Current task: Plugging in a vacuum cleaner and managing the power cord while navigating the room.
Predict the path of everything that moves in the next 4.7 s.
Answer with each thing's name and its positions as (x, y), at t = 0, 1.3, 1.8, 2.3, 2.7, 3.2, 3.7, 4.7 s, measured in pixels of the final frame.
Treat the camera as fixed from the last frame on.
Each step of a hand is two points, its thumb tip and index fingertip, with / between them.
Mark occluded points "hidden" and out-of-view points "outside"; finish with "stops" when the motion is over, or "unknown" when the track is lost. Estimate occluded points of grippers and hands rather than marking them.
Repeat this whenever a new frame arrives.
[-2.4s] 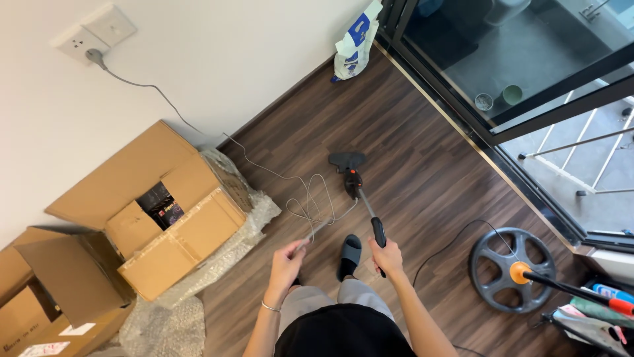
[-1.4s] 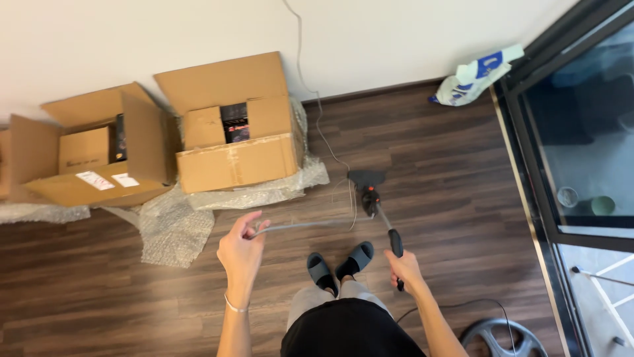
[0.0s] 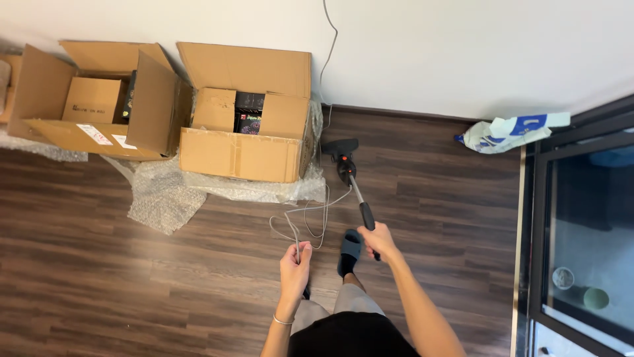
black stick vacuum cleaner: (350, 177) (348, 149) (347, 184) (325, 256) (321, 255) (285, 264) (269, 262) (273, 262)
grey power cord: (300, 223) (314, 206) (310, 219) (278, 251) (264, 267) (241, 279) (232, 287) (238, 293)
left hand: (308, 246)/(310, 246) (314, 228)/(317, 229) (312, 234)/(316, 236) (272, 265)/(276, 264) (258, 279)/(263, 279) (242, 286)/(248, 286) (237, 298)/(243, 297) (244, 304)/(250, 303)
right hand: (359, 230)/(364, 235) (336, 192)/(342, 201) (354, 246)/(357, 251) (331, 317)/(337, 323) (316, 311)/(322, 317) (288, 331)/(293, 335) (268, 325)/(273, 329) (276, 315)/(282, 327)

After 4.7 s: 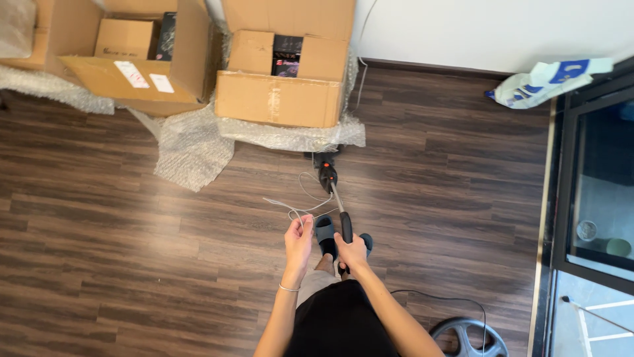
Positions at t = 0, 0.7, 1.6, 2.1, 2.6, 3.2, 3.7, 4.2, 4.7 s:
black stick vacuum cleaner: (331, 184) (386, 182) (434, 150) (464, 169) (477, 172) (466, 195) (446, 203) (444, 213) (422, 242)
grey power cord: (302, 208) (326, 193) (357, 163) (395, 159) (410, 150) (399, 142) (388, 148) (393, 161) (398, 178)
left hand: (309, 218)/(313, 218) (328, 212)/(331, 215) (352, 178)/(355, 180) (400, 164)/(399, 169) (415, 164)/(413, 169) (393, 148)/(391, 154) (374, 158)/(372, 163) (383, 168)/(381, 173) (390, 183)/(385, 186)
right hand: (336, 234)/(341, 245) (383, 232)/(383, 246) (419, 199)/(416, 212) (442, 212)/(436, 224) (445, 216)/(436, 228) (435, 215)/(424, 223) (407, 227)/(394, 233) (402, 229)/(389, 235) (378, 258)/(364, 265)

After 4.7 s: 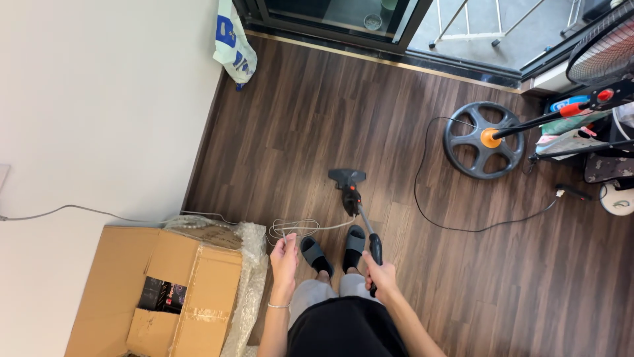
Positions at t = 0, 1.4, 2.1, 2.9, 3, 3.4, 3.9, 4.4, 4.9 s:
black stick vacuum cleaner: (355, 205) (393, 111) (426, 76) (379, 41) (376, 27) (358, 31) outside outside outside
grey power cord: (289, 227) (320, 152) (352, 115) (318, 74) (311, 68) (299, 55) (304, 51) (311, 58) (303, 49)
left hand: (292, 237)/(296, 239) (325, 167)/(328, 168) (357, 120)/(360, 123) (326, 76)/(330, 82) (320, 72)/(325, 78) (308, 56)/(314, 64) (315, 48)/(319, 54) (322, 30)/(328, 36) (318, 29)/(324, 36)
right hand: (366, 252)/(370, 267) (394, 154)/(393, 168) (419, 118)/(422, 128) (385, 89)/(390, 95) (379, 74)/(384, 79) (376, 71)/(385, 74) (367, 36)/(376, 36) (373, 10)/(381, 8) (360, 9)/(369, 7)

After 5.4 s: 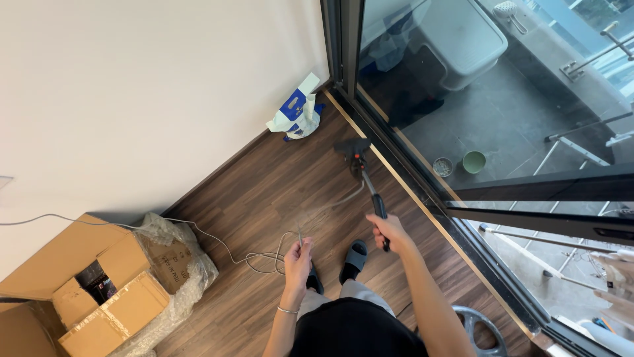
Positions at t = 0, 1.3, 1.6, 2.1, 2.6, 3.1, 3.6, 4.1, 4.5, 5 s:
black stick vacuum cleaner: (361, 173) (324, 206) (338, 195) (309, 199) (318, 149) (280, 186) (241, 166) (218, 179) (183, 206) (134, 229)
grey power cord: (280, 248) (252, 193) (256, 196) (253, 195) (254, 207) (236, 242) (219, 253) (197, 255) (173, 263) (163, 275)
left hand: (308, 240)/(314, 245) (258, 205)/(264, 209) (260, 208)/(266, 210) (261, 204)/(267, 207) (262, 213)/(268, 218) (277, 224)/(284, 229) (244, 264)/(251, 261) (222, 245)/(230, 245) (196, 258)/(204, 254) (179, 278)/(187, 273)
right hand: (368, 219)/(378, 225) (303, 240)/(301, 252) (317, 230)/(314, 243) (300, 251)/(305, 261) (330, 204)/(338, 208) (320, 227)/(328, 224) (263, 204)/(274, 203) (247, 217)/(256, 216) (213, 243)/(221, 240) (163, 262)/(172, 258)

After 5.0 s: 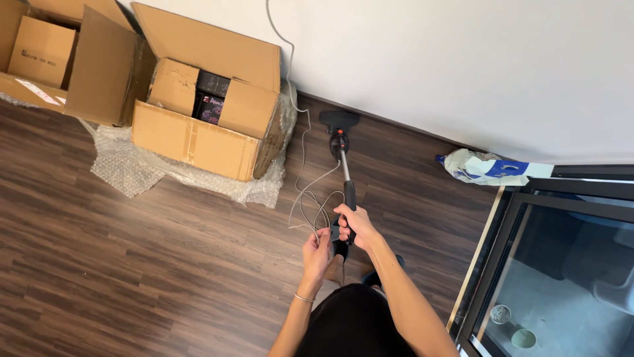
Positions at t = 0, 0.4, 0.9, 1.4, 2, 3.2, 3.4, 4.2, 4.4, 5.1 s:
black stick vacuum cleaner: (341, 154) (316, 151) (315, 196) (326, 205) (329, 186) (458, 241) (488, 249) (576, 263) (592, 243) (536, 221)
grey power cord: (313, 208) (299, 211) (299, 229) (313, 258) (312, 255) (369, 228) (385, 236) (457, 214) (456, 198) (342, 189)
left hand: (327, 232)/(332, 231) (313, 233)/(318, 231) (303, 248)/(308, 246) (315, 291)/(319, 285) (321, 294)/(325, 287) (405, 249)/(402, 251) (425, 258)/(420, 258) (461, 266)/(455, 243) (468, 242)/(465, 228) (489, 174)/(488, 163)
right hand: (336, 212)/(345, 217) (323, 210)/(332, 213) (356, 255)/(368, 253) (382, 229)/(392, 231) (387, 202)/(395, 201) (442, 307)/(441, 320) (460, 312)/(458, 322) (547, 297)/(529, 297) (573, 276)/(545, 271) (517, 265)/(502, 271)

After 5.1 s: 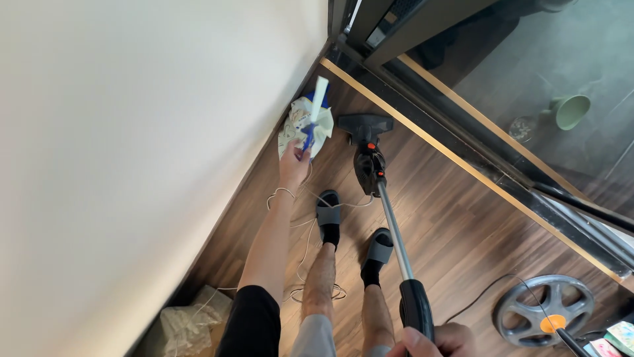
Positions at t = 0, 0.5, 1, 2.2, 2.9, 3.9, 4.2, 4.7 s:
black stick vacuum cleaner: (375, 183) (374, 207) (346, 217) hidden (361, 212) (384, 273) (369, 256) (405, 271)
grey power cord: (305, 226) (305, 226) (305, 226) (310, 223) (323, 238) (332, 218) (332, 216) (318, 203)
white and blue plastic bag: (307, 124) (296, 155) (253, 222) (238, 251) stops
left hand: (309, 153)/(295, 141) (283, 184)/(279, 187) (244, 246)/(242, 245) (385, 241)/(372, 226) (418, 345)/(424, 355) (334, 329)/(346, 319) (325, 331)/(338, 323) (322, 335)/(334, 329)
right hand: (410, 327)/(410, 350) (408, 342)/(396, 352) outside unknown

